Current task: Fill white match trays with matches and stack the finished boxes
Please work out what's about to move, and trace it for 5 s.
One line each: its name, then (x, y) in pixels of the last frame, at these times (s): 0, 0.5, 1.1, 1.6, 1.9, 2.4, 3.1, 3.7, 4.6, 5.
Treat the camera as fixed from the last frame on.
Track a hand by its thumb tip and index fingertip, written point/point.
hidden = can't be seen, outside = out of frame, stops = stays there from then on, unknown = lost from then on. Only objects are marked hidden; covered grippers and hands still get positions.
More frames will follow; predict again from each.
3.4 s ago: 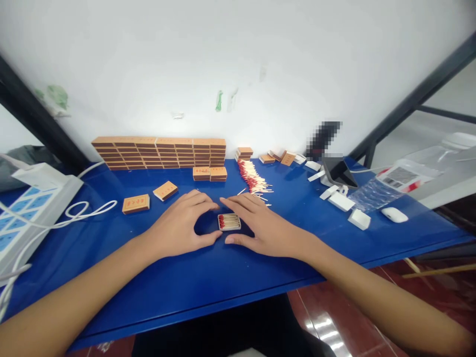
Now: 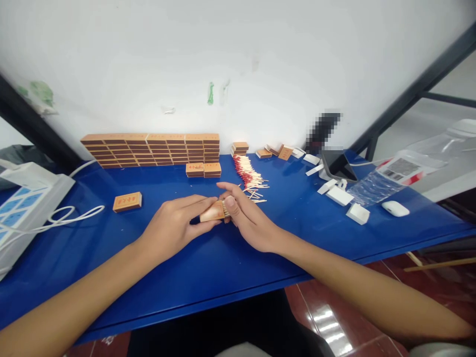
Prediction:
orange matchbox sleeve: (213, 211) (215, 205) (206, 201) (225, 183) (263, 141) (235, 141) (225, 158) stops
left hand: (216, 220)/(220, 205) (218, 215)/(218, 198) (212, 206)/(210, 192) (208, 209)/(206, 177) (199, 201)/(200, 190) (197, 200)/(196, 197) (197, 201)/(198, 198) (199, 205)/(199, 201) stops
right hand: (226, 196)/(216, 185) (235, 190)/(221, 175) (211, 222)/(207, 190) (235, 190)/(224, 177) (269, 145)/(265, 140) (240, 144)/(236, 140) (232, 148)/(230, 146) (283, 149)/(281, 148) (297, 144)/(298, 146) (296, 151)/(297, 152)

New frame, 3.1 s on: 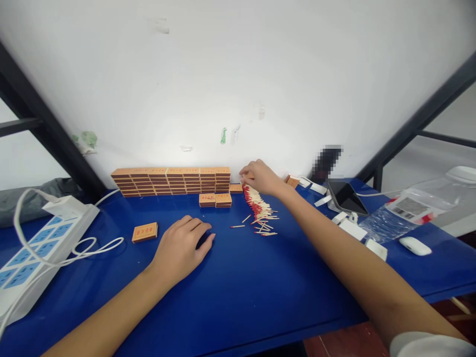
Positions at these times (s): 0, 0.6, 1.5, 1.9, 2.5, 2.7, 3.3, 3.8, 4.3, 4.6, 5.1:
white match tray: hidden hidden hidden (303, 181) (233, 242) (242, 241) (238, 250) stops
bunch of red-tipped matches: hidden hidden hidden hidden hidden (264, 229) (263, 230) (261, 232) (238, 252) hidden hidden
left hand: (212, 233)/(212, 230) (214, 237)/(213, 232) (215, 237)/(215, 232) (216, 238)/(215, 234) (235, 256)/(230, 229) (234, 256)/(231, 238) (236, 261)/(232, 258) (231, 260)/(237, 248) (231, 258)/(240, 230) stops
right hand: (243, 179)/(240, 176) (291, 179)/(289, 178) (305, 175)/(305, 175) (304, 181)/(305, 181) (240, 236)/(242, 243) (265, 229)/(266, 223) (267, 227)/(267, 233) (265, 230)/(267, 237) (244, 245)/(242, 247) (265, 243)/(266, 243) (262, 234)/(265, 238)

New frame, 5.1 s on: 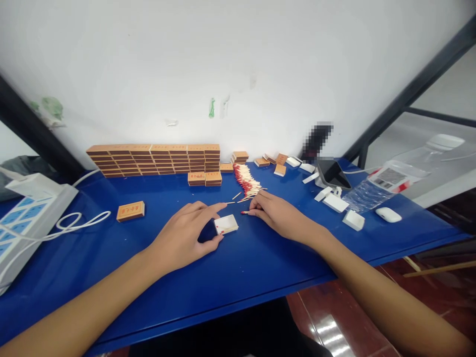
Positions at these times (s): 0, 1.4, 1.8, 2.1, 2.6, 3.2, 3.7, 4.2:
bunch of red-tipped matches: hidden hidden hidden (249, 199) (245, 201) (226, 227) (226, 226) hidden
right hand: (250, 209)/(253, 214) (233, 202)/(233, 202) (232, 219)/(231, 223) (244, 200)/(240, 197) (247, 198)/(249, 202) (235, 224)/(233, 225) (233, 222)/(231, 225) (255, 197)/(257, 197)

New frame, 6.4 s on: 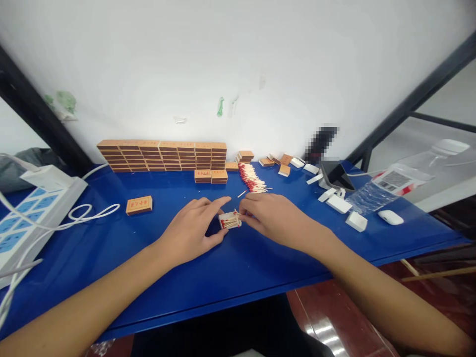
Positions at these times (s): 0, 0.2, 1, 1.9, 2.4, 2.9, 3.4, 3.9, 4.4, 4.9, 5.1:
bunch of red-tipped matches: hidden hidden hidden hidden hidden hidden hidden (247, 200) (247, 201) (233, 207) (230, 218)
left hand: (224, 228)/(231, 199) (224, 228)/(232, 200) (227, 228)/(232, 224) (228, 230)/(234, 207) (228, 231)/(234, 206) (228, 231)/(235, 206) (227, 230)/(235, 204) (227, 229)/(234, 204) (227, 230)/(235, 204) (227, 229)/(233, 202) (226, 228)/(232, 195)
right hand: (242, 215)/(246, 219) (239, 214)/(243, 217) (246, 219)/(248, 223) (239, 221)/(236, 221) (236, 220)/(238, 224) (241, 219)/(240, 220) (246, 195)/(241, 192) (248, 198)/(249, 201) (245, 201)/(246, 205) (236, 206)/(233, 208) (231, 215)/(231, 217)

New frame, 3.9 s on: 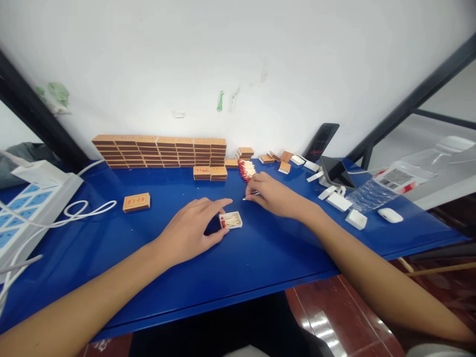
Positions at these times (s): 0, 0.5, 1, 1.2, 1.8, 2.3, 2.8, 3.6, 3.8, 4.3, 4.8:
bunch of red-tipped matches: (247, 197) (246, 199) (232, 205) (229, 216) hidden hidden hidden hidden hidden hidden hidden
bunch of red-tipped matches: hidden hidden hidden hidden (257, 190) (251, 195) (248, 197) (230, 216) stops
right hand: (248, 196)/(249, 199) (244, 198)/(246, 202) (235, 204)/(233, 206) (230, 213)/(231, 214) (260, 193)/(261, 187) (255, 195)/(257, 197) (251, 197)/(252, 201) (241, 216)/(237, 210) (241, 217)/(237, 216) (236, 216)/(238, 220) (237, 217)/(235, 223)

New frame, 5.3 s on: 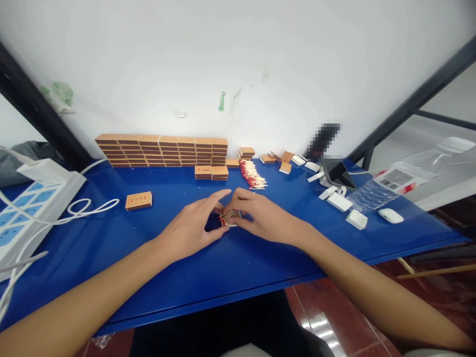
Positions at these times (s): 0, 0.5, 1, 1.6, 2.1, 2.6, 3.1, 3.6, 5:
bunch of red-tipped matches: hidden hidden hidden hidden hidden hidden (248, 196) (243, 199) (232, 214)
right hand: (232, 218)/(227, 219) (228, 220)/(228, 220) (228, 217)/(229, 217) (231, 213)/(229, 216) (228, 215)/(228, 216) (235, 214)/(233, 215) (251, 200)/(254, 197) (245, 198)/(246, 202) (241, 216)/(241, 212)

